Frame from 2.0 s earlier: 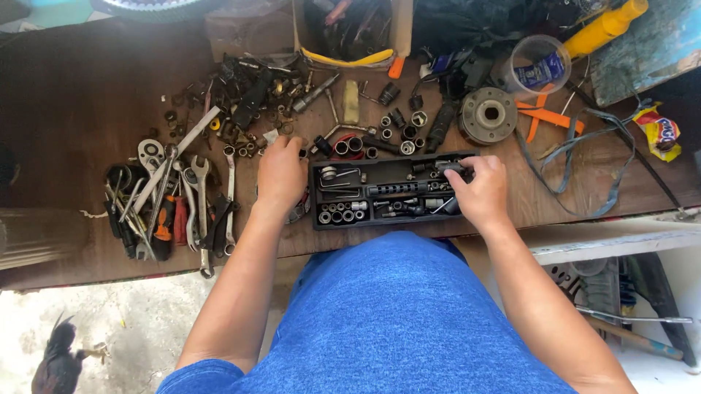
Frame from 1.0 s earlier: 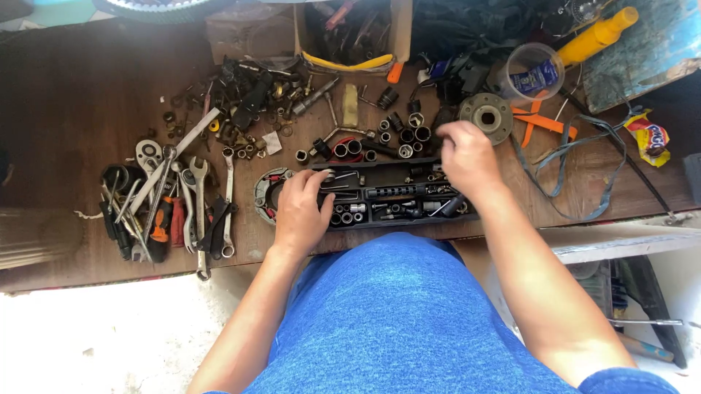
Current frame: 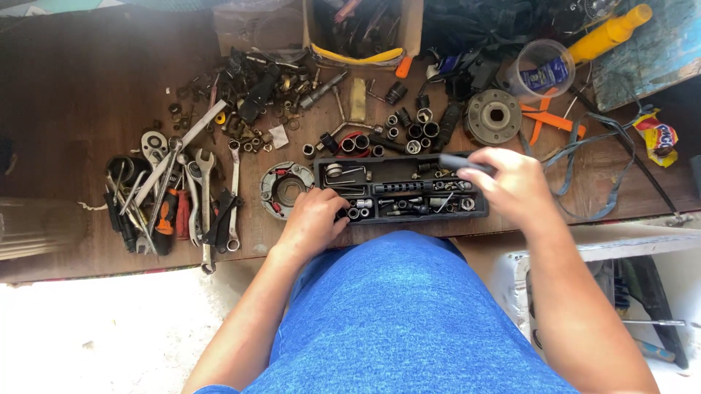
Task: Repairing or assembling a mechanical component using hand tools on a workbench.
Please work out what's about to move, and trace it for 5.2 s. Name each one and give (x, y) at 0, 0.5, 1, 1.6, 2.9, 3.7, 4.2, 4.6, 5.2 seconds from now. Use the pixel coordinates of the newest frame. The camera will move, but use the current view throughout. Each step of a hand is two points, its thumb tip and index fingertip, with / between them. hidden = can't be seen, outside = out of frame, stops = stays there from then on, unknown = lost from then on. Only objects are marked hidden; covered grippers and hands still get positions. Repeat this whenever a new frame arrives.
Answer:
long black deep socket: (466, 164) (390, 146) (380, 145) stops
short black socket: hidden (328, 203) (327, 135) (335, 135) hidden hidden hidden hidden hidden
left hand: (346, 221)/(345, 209) (340, 207)/(338, 194) (334, 138)/(333, 124) (335, 148)/(333, 122) (362, 131)/(364, 124) (335, 208)/(337, 198) (333, 215)/(335, 207) (331, 202)/(329, 196) (327, 214)/(321, 204)
right hand: (459, 177)/(467, 166) (398, 151)/(401, 143) (367, 224)/(351, 218) (363, 224)/(357, 219) (411, 147)/(411, 140) (380, 209)/(367, 198) (379, 184)/(372, 177) (369, 215)/(370, 211) (386, 179)/(377, 187)

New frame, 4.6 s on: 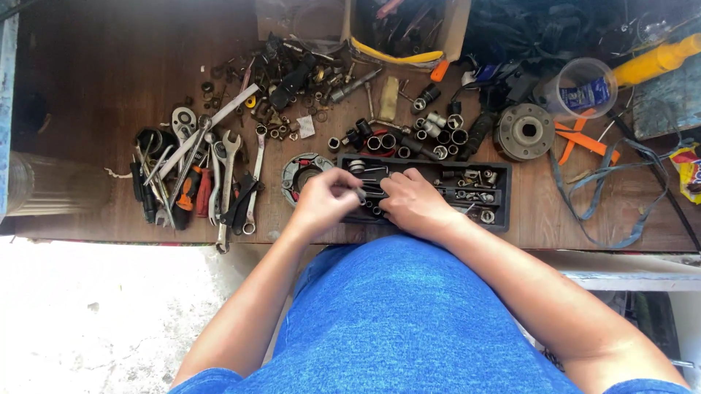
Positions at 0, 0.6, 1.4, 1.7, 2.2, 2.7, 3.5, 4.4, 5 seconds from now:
handful of chrome sockets: (409, 185) (415, 191) (430, 182) (435, 178) hidden hidden hidden hidden hidden
handful of small silver sockets: (359, 195) (347, 194) (330, 193) (329, 194) (328, 195) (327, 197) hidden hidden hidden
left hand: (355, 198)/(353, 192) (346, 209)/(343, 199) (337, 189)/(332, 185) (362, 210)/(356, 202) (343, 201)/(335, 199) (307, 167)/(341, 158) (395, 193)/(394, 185) (369, 202)/(371, 186) (380, 207)/(383, 191)
right hand: (389, 216)/(390, 212) (414, 182)/(404, 188) (384, 203)/(384, 195) (453, 145)/(414, 159) (375, 209)/(368, 205) (369, 198)/(370, 199) (422, 147)/(419, 159) (440, 146)/(439, 131) (438, 224)/(445, 213)

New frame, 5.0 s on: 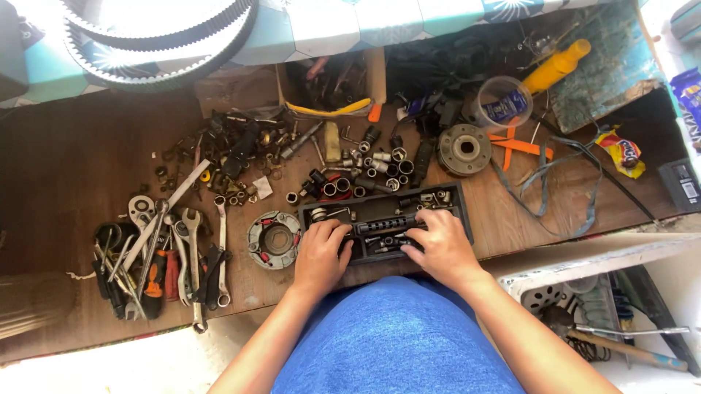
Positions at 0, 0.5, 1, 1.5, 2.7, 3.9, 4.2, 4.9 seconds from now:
left hand: (349, 243)/(348, 227) (348, 243)/(346, 227) (396, 249)/(401, 233) (397, 254)/(400, 242) (422, 162)/(418, 148) (403, 230)/(403, 214) (429, 223)/(427, 208) (345, 230)/(342, 218)
right hand: (408, 246)/(412, 234) (430, 230)/(428, 220) (430, 240)/(434, 232) (430, 235)/(436, 229) (442, 209)/(441, 196) (445, 202)/(452, 197) (453, 195)/(456, 190) (444, 196)/(450, 196)

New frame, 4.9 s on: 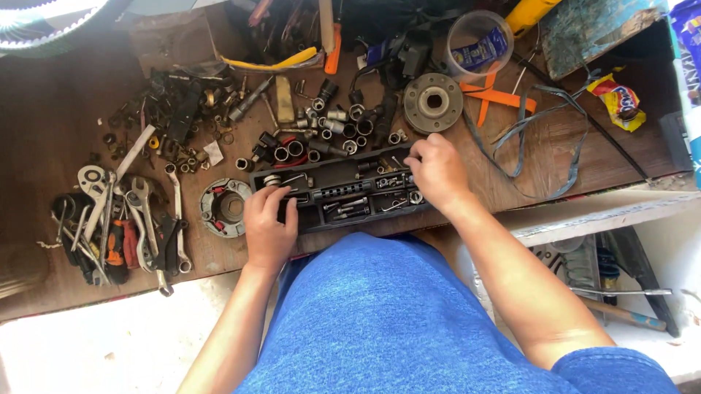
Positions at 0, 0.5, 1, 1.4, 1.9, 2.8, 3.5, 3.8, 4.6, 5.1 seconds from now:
bunch of slim metal sockets and bits: (349, 208) (349, 208) (349, 208) (349, 208) (349, 208) (349, 208) (349, 208) (349, 208) (348, 214) (284, 205)
left hand: (296, 202)/(291, 189) (279, 200)/(272, 185) (279, 191)/(268, 183) (275, 192)/(269, 184) (274, 193)/(269, 185) (277, 193)/(271, 184) (276, 191)/(271, 183) (300, 207)/(296, 201) (344, 228)/(339, 214) (286, 210)/(291, 205)
right hand: (408, 160)/(414, 159) (397, 147)/(401, 147) (370, 176)/(377, 171) (378, 170)/(368, 165) (386, 167)/(382, 164) (395, 123)/(397, 103) (365, 201)/(359, 191) (371, 209)/(365, 208) (356, 215)/(361, 211) (365, 213)/(365, 207)

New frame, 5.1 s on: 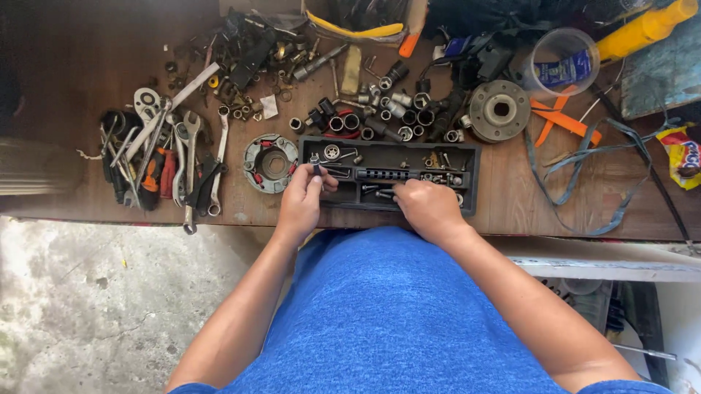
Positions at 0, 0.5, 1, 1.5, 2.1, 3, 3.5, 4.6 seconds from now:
bunch of slim metal sockets and bits: (318, 172) (320, 172) (326, 174) (325, 166) (320, 171) (282, 154) (303, 174) (302, 168)
left hand: (319, 177)/(326, 174) (321, 176)/(326, 172) (325, 178)/(332, 176) (333, 158)/(333, 168) (297, 134)/(341, 157) (234, 119)/(303, 123) (276, 136)/(325, 156) (292, 152)/(313, 154)
right hand: (397, 202)/(397, 196) (393, 201)/(402, 199) (397, 196)/(401, 199) (385, 190)/(392, 185) (356, 177)/(363, 173) (370, 198)/(381, 194) (337, 179)/(335, 167) (303, 186)/(306, 158)

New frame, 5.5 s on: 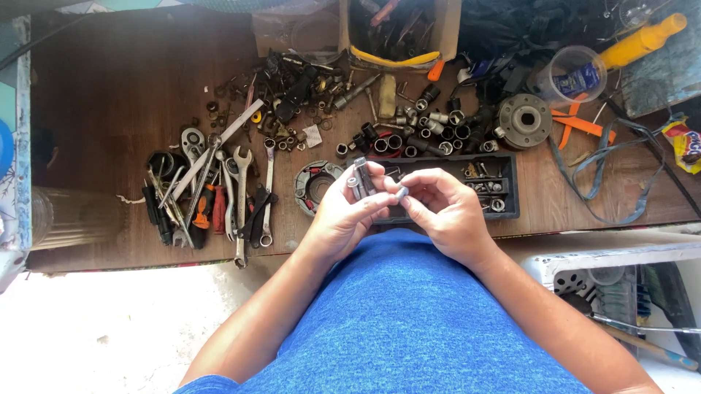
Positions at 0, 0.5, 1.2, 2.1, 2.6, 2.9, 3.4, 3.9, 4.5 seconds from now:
black plastic tool tray: (434, 188) (434, 188) (434, 188) (434, 188) (434, 188) (434, 188) (430, 199) (451, 206) (449, 209)
bunch of slim metal sockets and bits: (360, 181) (361, 181) (378, 203) (383, 209) (373, 168) (394, 131) hidden hidden hidden
left hand: (383, 195)/(379, 170) (382, 190)/(379, 170) (354, 166)/(398, 184) (368, 174)/(403, 188) (373, 168)/(382, 165) (400, 139)/(402, 131) (362, 202)/(363, 192) (379, 200)/(377, 194) (381, 191)/(371, 189)
right hand: (405, 203)/(405, 182) (402, 204)/(400, 185) (388, 203)/(382, 187) (380, 217)/(376, 195) (458, 143)/(465, 141) (427, 144)/(437, 135) (443, 209)/(440, 191) (458, 209)/(453, 195) (407, 210)/(405, 189)

